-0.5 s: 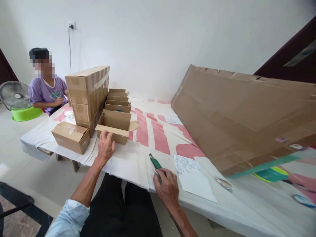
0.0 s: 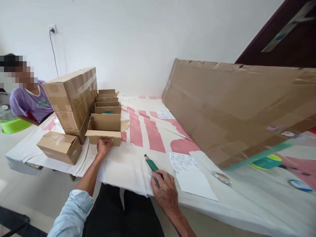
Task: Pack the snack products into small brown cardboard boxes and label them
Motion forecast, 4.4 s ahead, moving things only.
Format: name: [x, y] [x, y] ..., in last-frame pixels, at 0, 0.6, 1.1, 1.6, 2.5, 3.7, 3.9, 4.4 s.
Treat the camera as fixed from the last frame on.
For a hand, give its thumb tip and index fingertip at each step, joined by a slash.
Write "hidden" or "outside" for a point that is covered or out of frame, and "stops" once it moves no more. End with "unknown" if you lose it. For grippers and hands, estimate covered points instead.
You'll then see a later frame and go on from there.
open small brown cardboard box: [105, 130] [107, 118] [104, 119] stops
taped small brown cardboard box: [60, 147] [60, 147] [60, 147] [62, 148] [114, 160] [126, 162] stops
green utility knife: [152, 166] [155, 164] [153, 167] [152, 167] [148, 165] [157, 174] stops
left hand: [112, 139]/[111, 145] [112, 128]/[111, 128] [108, 147]/[108, 142] [50, 141]/[44, 140] [98, 173]/[98, 147] [119, 183]/[107, 153] [124, 183]/[112, 152] [129, 183]/[116, 152]
right hand: [154, 177]/[150, 173] [156, 176]/[152, 172] [155, 179]/[152, 175] [154, 176]/[150, 173] [151, 170]/[147, 165] [142, 155]/[141, 150] [120, 156]/[116, 158] [117, 155]/[116, 156]

